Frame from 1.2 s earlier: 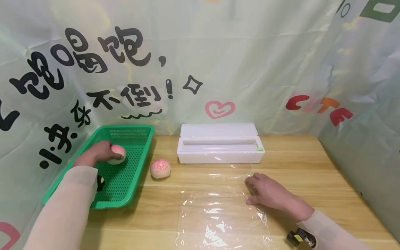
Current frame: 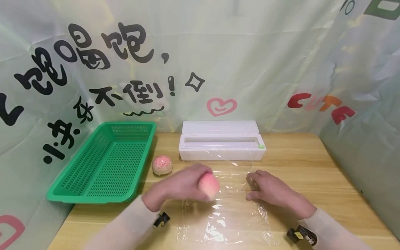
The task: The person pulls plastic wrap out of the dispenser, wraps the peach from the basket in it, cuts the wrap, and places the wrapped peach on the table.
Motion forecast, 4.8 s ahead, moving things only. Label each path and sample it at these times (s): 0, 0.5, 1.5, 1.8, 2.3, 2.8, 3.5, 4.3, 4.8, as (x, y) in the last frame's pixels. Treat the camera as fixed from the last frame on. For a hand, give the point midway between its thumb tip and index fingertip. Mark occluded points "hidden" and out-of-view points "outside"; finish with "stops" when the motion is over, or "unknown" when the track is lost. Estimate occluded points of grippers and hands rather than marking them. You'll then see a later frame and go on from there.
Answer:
pink peach: (208, 186) (224, 207) (227, 210) (228, 210) (225, 213) (225, 210) (226, 211) stops
clear plastic wrap sheet: (222, 206) (222, 206) (222, 206) (222, 206) (222, 206) (222, 206) (222, 206) (226, 199) (225, 198)
left hand: (214, 187) (229, 208) (236, 213) (236, 213) (232, 217) (233, 212) (232, 212) (196, 239) (207, 228)
right hand: (251, 188) (249, 188) (249, 192) (249, 192) (249, 192) (249, 193) (249, 193) (266, 241) (263, 237)

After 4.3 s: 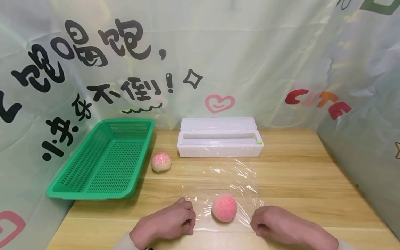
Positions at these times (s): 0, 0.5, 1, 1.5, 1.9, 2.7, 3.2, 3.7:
pink peach: (225, 208) (225, 208) (224, 209) (222, 198) (222, 194) (221, 190) (219, 186) (219, 184)
clear plastic wrap sheet: (223, 193) (222, 192) (222, 190) (222, 186) (223, 184) (220, 180) (218, 178) (219, 175)
left hand: (195, 234) (206, 223) (231, 211) (227, 195) (227, 189) (224, 183) (206, 179) (209, 173)
right hand: (263, 235) (261, 231) (262, 224) (257, 197) (258, 184) (223, 193) (221, 190) (221, 187)

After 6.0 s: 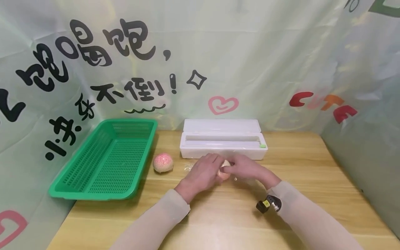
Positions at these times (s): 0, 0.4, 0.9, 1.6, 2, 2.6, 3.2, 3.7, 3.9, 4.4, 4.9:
pink peach: (223, 170) (220, 165) (222, 161) (222, 161) (224, 162) (224, 165) (228, 167) stops
clear plastic wrap sheet: (223, 171) (222, 166) (223, 161) (223, 160) (225, 159) (225, 163) (240, 161) stops
left hand: (228, 170) (224, 165) (225, 165) (224, 164) (225, 167) (226, 166) (220, 145) (233, 141) (249, 143) (269, 146) (266, 147)
right hand: (225, 168) (226, 168) (226, 163) (228, 164) (230, 166) (236, 165) (260, 144) stops

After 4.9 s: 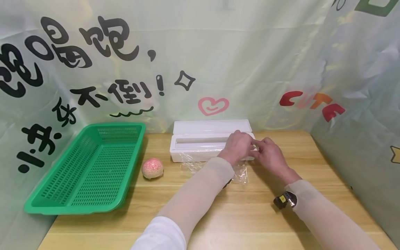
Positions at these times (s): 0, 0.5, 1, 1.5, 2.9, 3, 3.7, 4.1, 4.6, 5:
green slide cutter: (254, 148) (250, 148) (245, 147) (241, 147) hidden hidden hidden hidden hidden hidden
left hand: (258, 148) (254, 148) (249, 149) (244, 149) (238, 149) (237, 149) (230, 149) (225, 149) (221, 149) (212, 149)

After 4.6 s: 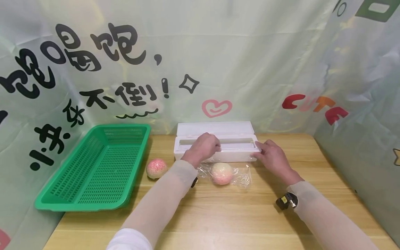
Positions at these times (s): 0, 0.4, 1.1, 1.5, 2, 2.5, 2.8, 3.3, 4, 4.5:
pink peach: (222, 174) (222, 174) (222, 174) (222, 174) (222, 174) (222, 174) (222, 174) (222, 174) (219, 173) (220, 184)
clear plastic wrap sheet: (222, 173) (222, 173) (222, 173) (222, 173) (222, 173) (222, 173) (222, 173) (222, 173) (217, 175) (216, 184)
left hand: (223, 150) (215, 151) (204, 151) (200, 151) (194, 151) (185, 150) (181, 150) unknown
right hand: (259, 148) (258, 148) (258, 149) (259, 149) (258, 148) (258, 148) (258, 148) (257, 149) (258, 148) (243, 152)

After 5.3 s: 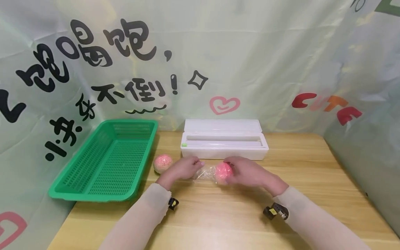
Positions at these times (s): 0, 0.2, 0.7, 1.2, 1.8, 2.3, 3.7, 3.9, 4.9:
pink peach: (224, 173) (224, 173) (227, 177) (221, 180) (219, 178) (206, 163) (201, 161) (204, 163) (212, 167)
clear plastic wrap sheet: (217, 173) (217, 172) (219, 177) (215, 181) (214, 179) (209, 162) (215, 156) (216, 160) (220, 164)
left hand: (206, 166) (205, 164) (201, 162) (234, 157) (227, 164) (215, 166) (209, 163) (211, 165) (218, 169)
right hand: (227, 174) (227, 176) (231, 181) (227, 182) (223, 180) (248, 146) (241, 148) (243, 141) (248, 148)

